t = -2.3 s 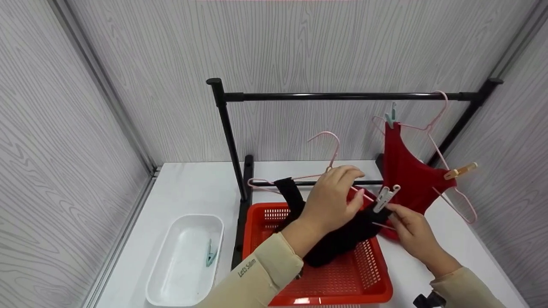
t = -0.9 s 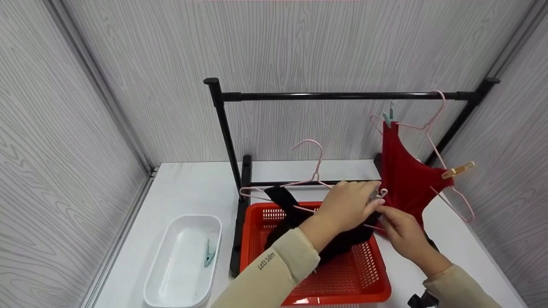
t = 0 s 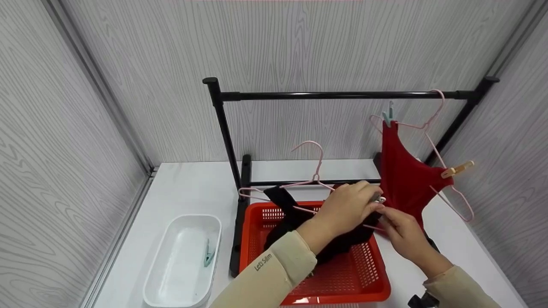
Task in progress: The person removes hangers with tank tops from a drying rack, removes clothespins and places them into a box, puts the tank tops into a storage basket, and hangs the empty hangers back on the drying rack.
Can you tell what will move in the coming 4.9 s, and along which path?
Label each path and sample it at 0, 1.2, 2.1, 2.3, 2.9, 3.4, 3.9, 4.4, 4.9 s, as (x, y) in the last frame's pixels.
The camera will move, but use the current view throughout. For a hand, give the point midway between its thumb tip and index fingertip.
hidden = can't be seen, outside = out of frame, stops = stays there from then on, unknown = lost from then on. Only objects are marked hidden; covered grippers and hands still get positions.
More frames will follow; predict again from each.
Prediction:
gray clothespin: (378, 199) (368, 191) (305, 191) (288, 192) (247, 199) (220, 216) (206, 230) hidden hidden
black tank top: (336, 240) (333, 239) (324, 234) (321, 234) stops
pink wire hanger: (314, 186) (316, 186) (322, 186) stops
left hand: (377, 195) (369, 185) (308, 186) (290, 186) (249, 194) (224, 208) (210, 222) (197, 243) (196, 253)
right hand: (372, 209) (371, 211) (378, 212) stops

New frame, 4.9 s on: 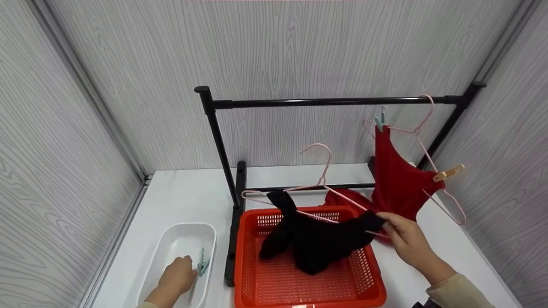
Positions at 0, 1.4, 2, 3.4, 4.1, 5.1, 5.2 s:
left hand: (191, 262) (193, 252) (224, 216) (276, 192) (276, 193) (261, 195) (259, 196)

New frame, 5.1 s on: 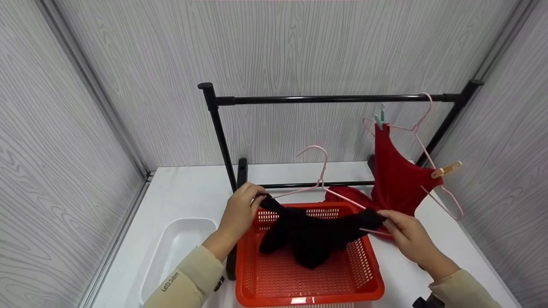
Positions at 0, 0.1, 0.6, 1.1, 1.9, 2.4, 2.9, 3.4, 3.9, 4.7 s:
left hand: (262, 190) (260, 191) (249, 191) (242, 194) (237, 202) (239, 208) (251, 218) (267, 231) (276, 238) (274, 202)

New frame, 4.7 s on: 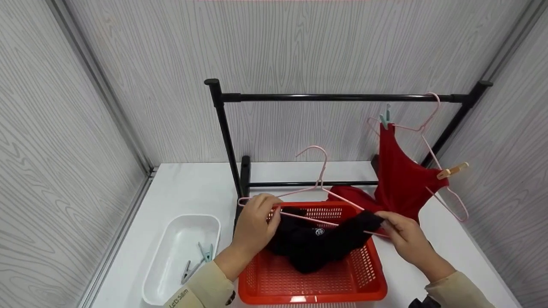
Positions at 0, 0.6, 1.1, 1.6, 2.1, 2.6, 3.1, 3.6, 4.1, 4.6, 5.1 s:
pink wire hanger: (318, 194) (313, 196) (310, 196) (299, 196) (288, 193) (283, 189) (286, 190) (290, 190) (291, 192) (294, 195) (298, 196)
left hand: (277, 201) (287, 191) (284, 191) (275, 188) (264, 186) (258, 184) (261, 184) (265, 185) (265, 186) (267, 187) (272, 189)
right hand: (374, 216) (371, 217) (371, 217) (379, 213) (386, 209) (376, 211) (359, 219) (350, 224) (362, 216) (380, 202) (366, 210)

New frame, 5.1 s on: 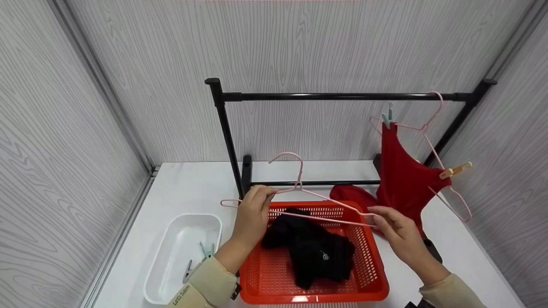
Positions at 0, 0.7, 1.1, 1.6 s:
left hand: (273, 189) (275, 186) (266, 159) (257, 116)

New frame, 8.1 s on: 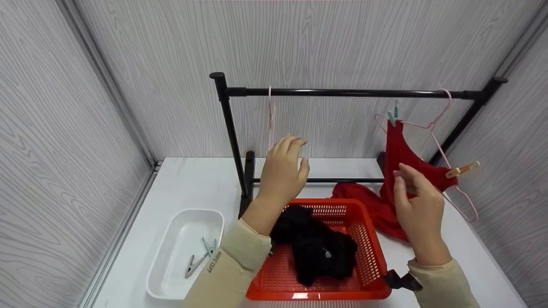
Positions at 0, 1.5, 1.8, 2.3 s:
left hand: (301, 145) (333, 167) (335, 172) (336, 175)
right hand: (396, 168) (455, 176) stops

